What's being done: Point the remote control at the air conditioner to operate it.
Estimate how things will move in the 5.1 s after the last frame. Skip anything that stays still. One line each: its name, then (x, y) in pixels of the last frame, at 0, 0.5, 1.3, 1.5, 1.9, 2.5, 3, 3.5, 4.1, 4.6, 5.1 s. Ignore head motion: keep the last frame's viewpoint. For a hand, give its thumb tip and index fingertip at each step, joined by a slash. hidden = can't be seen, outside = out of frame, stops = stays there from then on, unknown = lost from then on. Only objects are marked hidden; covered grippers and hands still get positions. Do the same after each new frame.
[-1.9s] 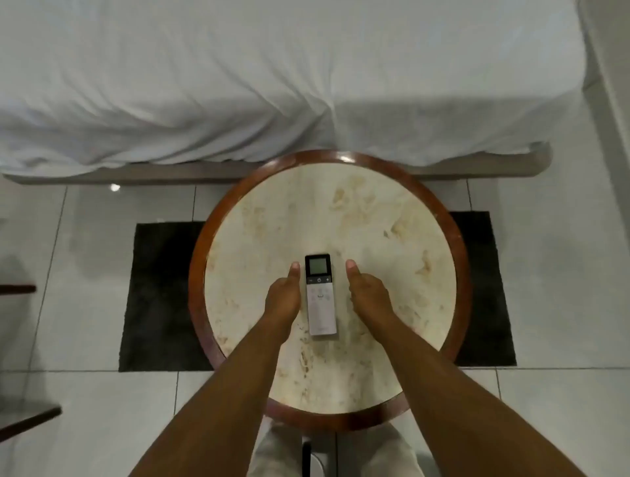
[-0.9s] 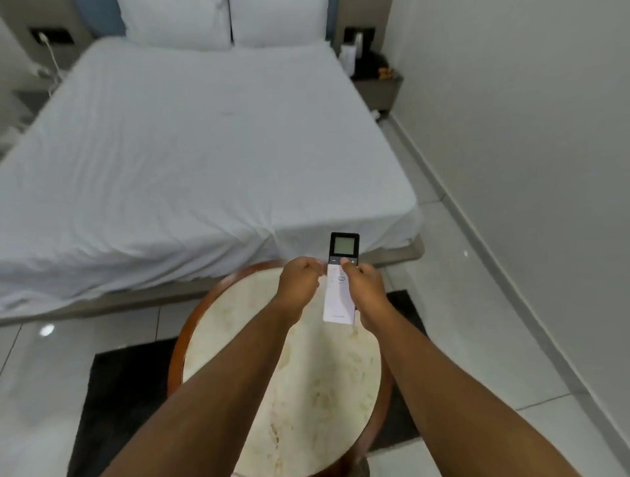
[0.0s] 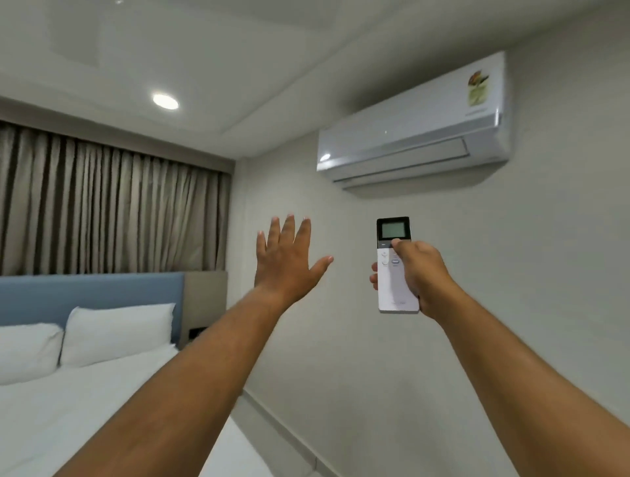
white air conditioner remote control: (397, 265) (451, 211) (451, 216) (451, 217) (451, 220) (455, 227) (453, 230) (450, 226) (451, 228) (453, 232) (453, 235)
left hand: (333, 250)/(307, 210) (381, 205)/(346, 155) (390, 211)/(354, 161) (390, 212)/(355, 163) (391, 215)/(356, 166) (396, 220)/(360, 172) (394, 222)/(357, 174) (390, 220)/(354, 173) stops
right hand: (399, 237)/(393, 248) (450, 188)/(441, 201) (447, 202)/(441, 204) (446, 206)/(441, 207) (446, 209)/(441, 209) (451, 218)/(444, 215) (447, 218)/(442, 215) (444, 216)/(440, 212) (443, 214)/(441, 211) (447, 219)/(443, 217) (446, 223)/(442, 221)

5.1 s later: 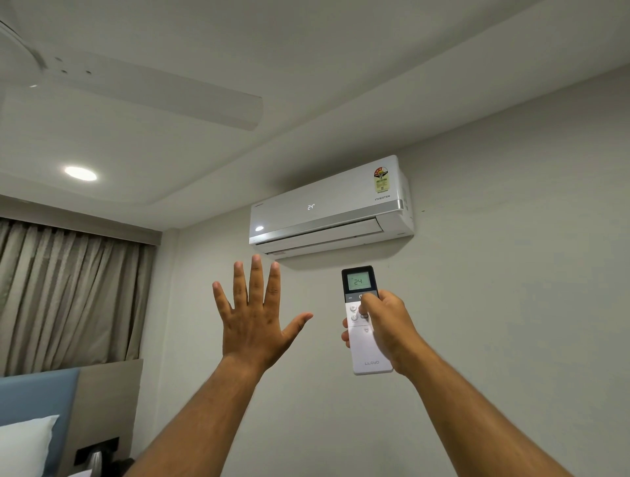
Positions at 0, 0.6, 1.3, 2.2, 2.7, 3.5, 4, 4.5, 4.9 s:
white air conditioner remote control: (366, 320) (365, 318) (360, 323) (360, 323) (363, 320) (365, 311) (365, 303) (363, 307) (358, 310)
left hand: (309, 311)/(272, 266) (310, 309)/(274, 264) (306, 313)/(274, 268) (306, 313)/(274, 268) (309, 309)/(276, 265) (310, 300)/(274, 253) (305, 291)/(263, 243) (306, 296)/(265, 246) (302, 299)/(262, 251)
right hand: (360, 308)/(357, 305) (359, 305)/(355, 302) (355, 309)/(352, 307) (355, 312)/(351, 309) (356, 305)/(353, 301) (356, 293)/(356, 290) (356, 284)/(356, 282) (355, 291)/(354, 288) (351, 293)/(349, 291)

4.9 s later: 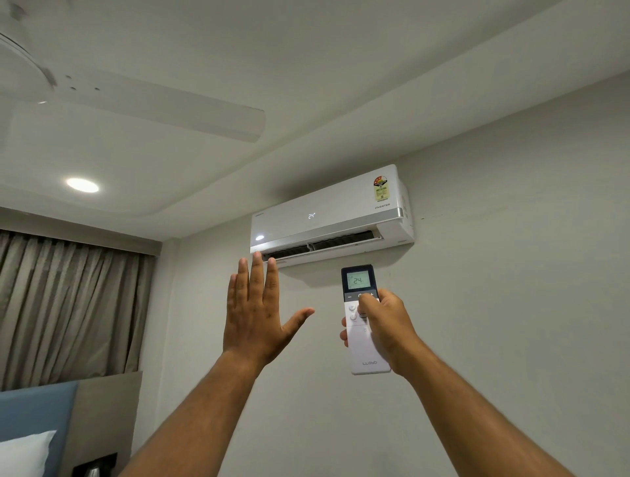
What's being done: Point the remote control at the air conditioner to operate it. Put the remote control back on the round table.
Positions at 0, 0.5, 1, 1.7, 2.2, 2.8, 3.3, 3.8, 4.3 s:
white air conditioner remote control: (364, 319) (355, 320) (352, 321) (338, 325) (232, 385) outside hidden hidden hidden
left hand: (309, 308)/(268, 261) (303, 311)/(263, 264) (302, 314)/(261, 268) (299, 312)/(264, 277) (209, 372)/(222, 381) outside unknown
right hand: (356, 301)/(355, 300) (348, 302)/(346, 300) (346, 304)/(343, 301) (340, 307)/(327, 311) (238, 368)/(227, 376) outside outside unknown

